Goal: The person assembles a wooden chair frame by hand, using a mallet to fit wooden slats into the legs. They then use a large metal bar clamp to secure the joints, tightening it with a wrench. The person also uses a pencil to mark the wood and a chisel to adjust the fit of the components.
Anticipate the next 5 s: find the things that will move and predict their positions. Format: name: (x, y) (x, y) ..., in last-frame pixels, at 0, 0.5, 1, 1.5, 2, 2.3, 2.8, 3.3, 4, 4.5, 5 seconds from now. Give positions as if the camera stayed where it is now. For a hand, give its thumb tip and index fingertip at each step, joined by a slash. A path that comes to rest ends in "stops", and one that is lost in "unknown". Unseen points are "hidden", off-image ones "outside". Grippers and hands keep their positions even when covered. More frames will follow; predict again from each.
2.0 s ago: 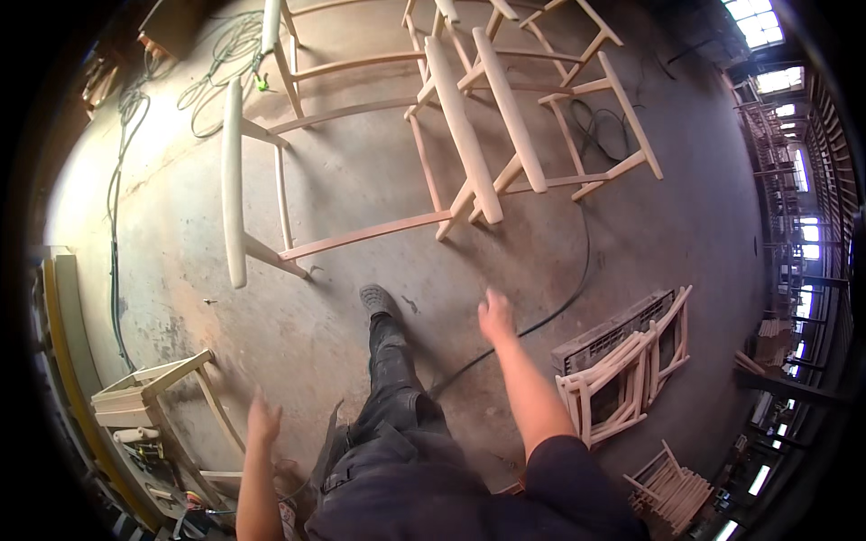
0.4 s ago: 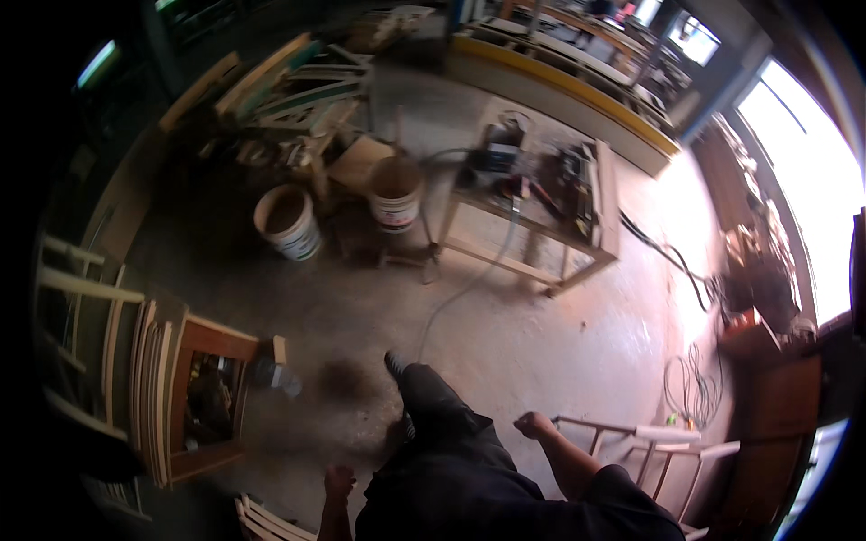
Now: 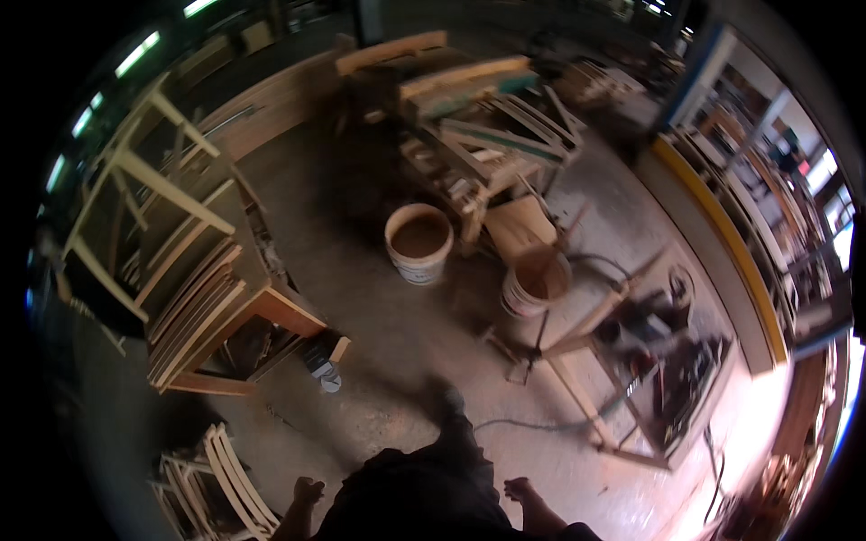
black rubber mallet with wooden handle: hidden (410, 66) (410, 66) (410, 66) (363, 83) (332, 96) (281, 125) (208, 164) (205, 155) (205, 150) (241, 152)
pale wooden chair side frame: (129, 169) (129, 169) (127, 190) (123, 216) (121, 228) (126, 215) (144, 158) stops
left hand: (323, 484)/(312, 481) (301, 357)/(277, 352) (185, 208)/(166, 236) (175, 233)/(167, 243) (180, 234)/(173, 245) (185, 215)/(176, 226) (189, 156)/(179, 163) (188, 163)/(185, 178) (188, 161)/(183, 171) stops
right hand: (501, 484)/(503, 491) (471, 295)/(466, 294) (386, 138)/(388, 126) (427, 77)/(439, 74) (409, 73)/(416, 75) (383, 81)/(391, 80) (302, 127)/(304, 126) (222, 187)/(225, 187) (218, 179)/(222, 181) (221, 170)/(223, 168) (223, 189)/(227, 194)

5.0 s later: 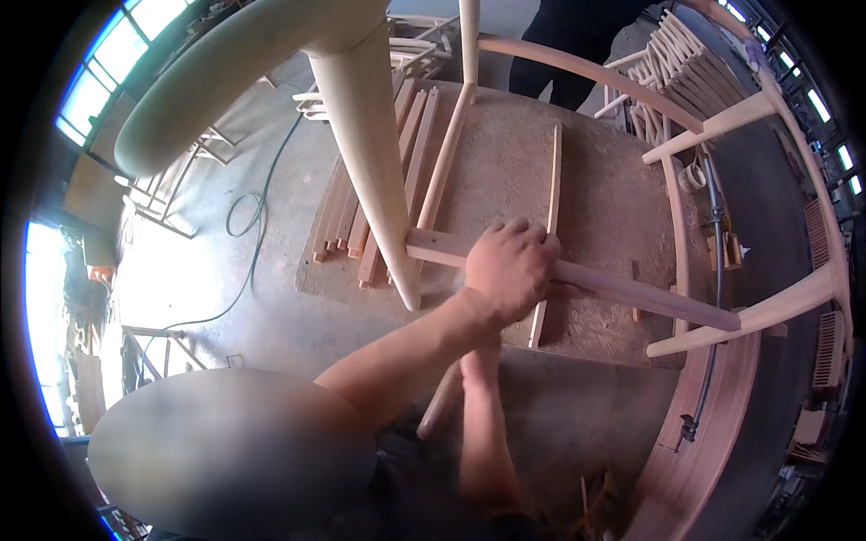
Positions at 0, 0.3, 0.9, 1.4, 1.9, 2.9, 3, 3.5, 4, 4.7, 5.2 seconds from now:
black rubber mallet with wooden handle: (444, 399) (606, 358) (567, 336) (416, 407) (571, 355) (395, 245) (407, 256) (347, 263) (363, 259) (600, 345) (360, 284)
curved reddish wooden rail: (579, 277) (580, 278) (582, 279) (592, 287) (585, 281) (604, 296) (639, 295) (628, 296) (610, 294) (606, 283) (631, 288)
left hand: (571, 297)/(545, 263) (572, 290)/(552, 257) (548, 279)/(546, 265) (562, 286)/(554, 272) (567, 285)/(555, 270) (500, 275)/(500, 276) (554, 262)/(553, 266) (545, 257)/(537, 264) (512, 281)/(510, 292) (582, 285)/(569, 283) (573, 270)/(567, 276)
right hand: (463, 316)/(466, 315) (573, 345)/(570, 361) (528, 342)/(531, 349) (473, 344)/(474, 342) (532, 353)/(533, 363) (447, 300)/(459, 293) (488, 307)/(494, 298) (460, 305)/(470, 301) (443, 303)/(464, 306) (642, 310)/(624, 315) (474, 303)/(467, 309)

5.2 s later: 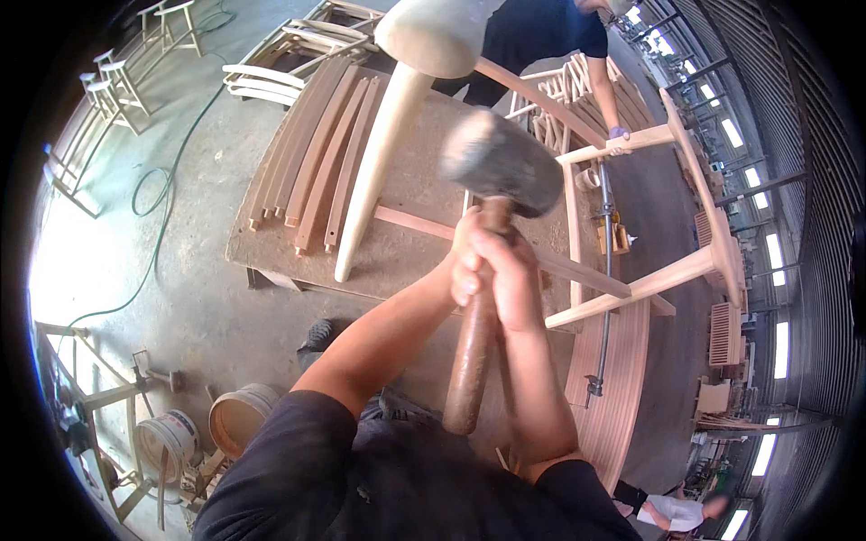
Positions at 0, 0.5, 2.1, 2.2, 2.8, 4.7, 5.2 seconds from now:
black rubber mallet with wooden handle: (501, 176) (462, 171) (626, 332) (630, 321) (511, 229) (440, 155) (568, 210)
curved reddish wooden rail: (539, 258) (525, 255) (509, 248) (512, 247) (546, 264) (498, 239) (499, 252)
left hand: (499, 238)/(493, 242) (507, 246)/(490, 244) (495, 252)/(470, 239) (496, 251)/(472, 239) (472, 244)/(458, 230) (425, 215)/(440, 209) (479, 238)/(471, 242)
right hand: (481, 228)/(469, 235) (454, 240)/(455, 245) (606, 331)/(599, 332) (605, 317)/(598, 320) (467, 288)/(466, 288) (406, 212)/(418, 213) (522, 228)/(520, 246)

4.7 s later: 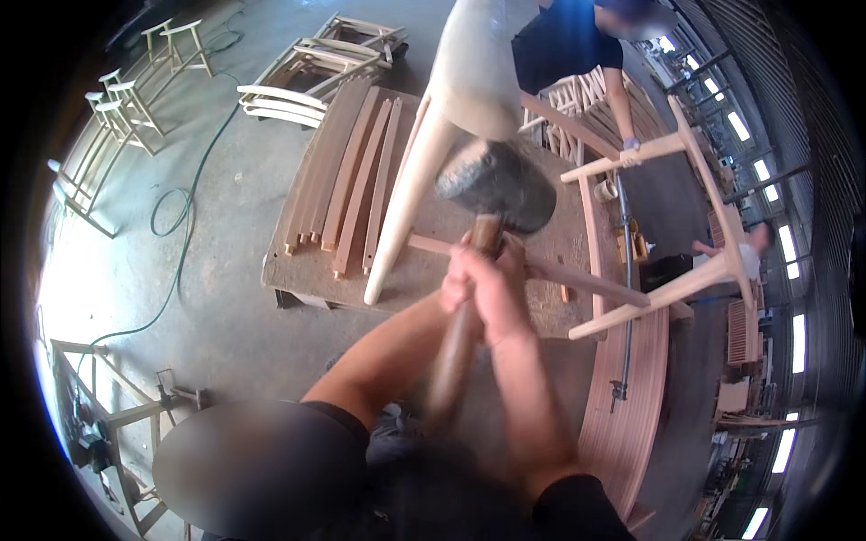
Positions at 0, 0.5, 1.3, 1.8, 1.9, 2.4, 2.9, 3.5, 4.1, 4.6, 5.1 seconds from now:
black rubber mallet with wooden handle: (494, 197) (602, 242) (569, 360) (450, 319) (475, 335) (497, 204) (592, 339) (456, 328) (497, 197) (486, 185) (533, 341)
left hand: (474, 247)/(490, 242) (517, 262)/(509, 266) (520, 279)/(480, 267) (516, 280)/(479, 266) (516, 279)/(479, 266) (501, 262)/(488, 266) (521, 279)/(483, 265) (520, 276)/(478, 261) (477, 263)/(466, 272) (488, 249)/(485, 252) (475, 266)/(441, 244)
right hand: (466, 250)/(475, 250) (564, 259)/(562, 275) (552, 362)/(553, 372) (425, 341)/(430, 345) (461, 365)/(465, 366) (489, 272)/(495, 277) (562, 360)/(564, 358) (434, 357)/(439, 359) (470, 252)/(474, 252) (453, 248)/(462, 255) (513, 371)/(518, 374)

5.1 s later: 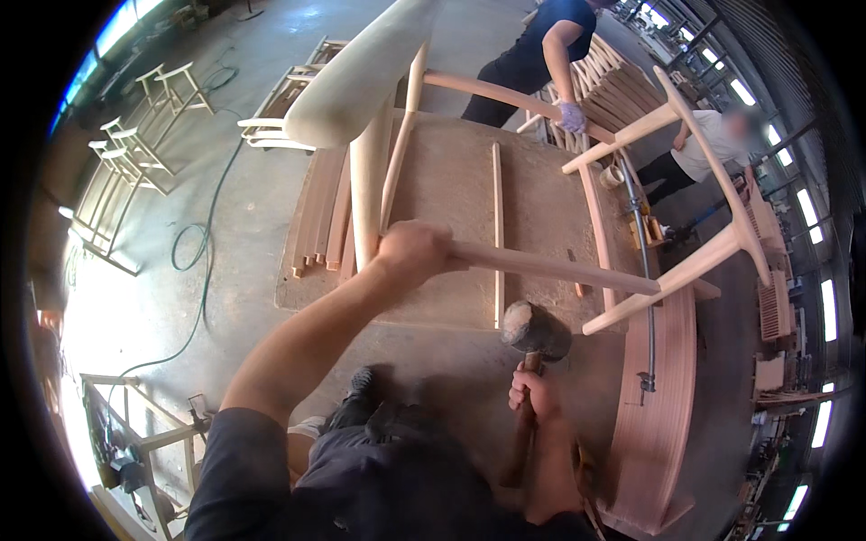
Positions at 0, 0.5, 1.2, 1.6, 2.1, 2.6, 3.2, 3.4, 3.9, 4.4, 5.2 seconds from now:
black rubber mallet with wooden handle: (534, 338) (412, 302) (437, 197) (531, 245) (537, 369) (556, 271) (526, 240) (409, 196) (516, 337) (546, 279) (553, 268)
curved reddish wooden rail: (521, 262) (515, 263) (533, 263) (498, 260) (509, 263) stops
pale wooden chair side frame: (368, 149) (368, 149) (368, 149) (368, 149) (328, 115) (343, 109) (366, 153) (348, 134) (348, 129) (279, 109) (346, 101)
left hand: (462, 269)/(427, 251) (474, 271)/(434, 254) (453, 244)/(444, 244) (450, 268)/(433, 241) (365, 249)/(360, 231) (373, 245)/(366, 228) (388, 252)/(375, 238) (384, 246)/(374, 230) (379, 247)/(373, 228) (340, 251)/(335, 232) (367, 150)/(359, 141)
right hand: (516, 371)/(522, 373) (386, 325)/(392, 330) (407, 266)/(419, 264) (502, 301)/(505, 295) (505, 401)/(510, 405) (522, 300)/(519, 309) (485, 268)/(486, 287) (383, 257)/(391, 261) (500, 378)/(501, 379) (534, 296)/(527, 303) (475, 259)/(477, 243)

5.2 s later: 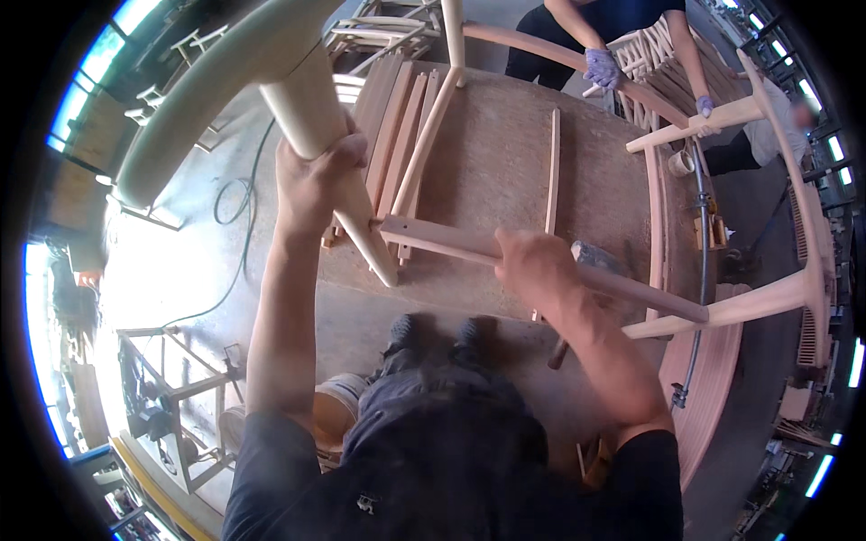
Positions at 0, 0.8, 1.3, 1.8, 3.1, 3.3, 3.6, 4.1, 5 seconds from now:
curved reddish wooden rail: (541, 264) (539, 264) (551, 271) (552, 282) (589, 289) (587, 287) (582, 286) stops
pale wooden chair side frame: (304, 101) (336, 109) (341, 123) (288, 138) (396, 147) stops
left hand: (357, 146)/(352, 133) (371, 151)/(365, 129) (375, 167)/(369, 150) (345, 176)/(342, 161) (498, 278)/(489, 274) (487, 269)/(484, 267) (478, 277)/(480, 268) (478, 271)/(474, 267) (482, 274)/(472, 268)
right hand: (503, 260)/(507, 242) (509, 266)/(518, 252) (510, 273)/(520, 260) (513, 286)/(522, 270) (777, 262)/(776, 264) stops

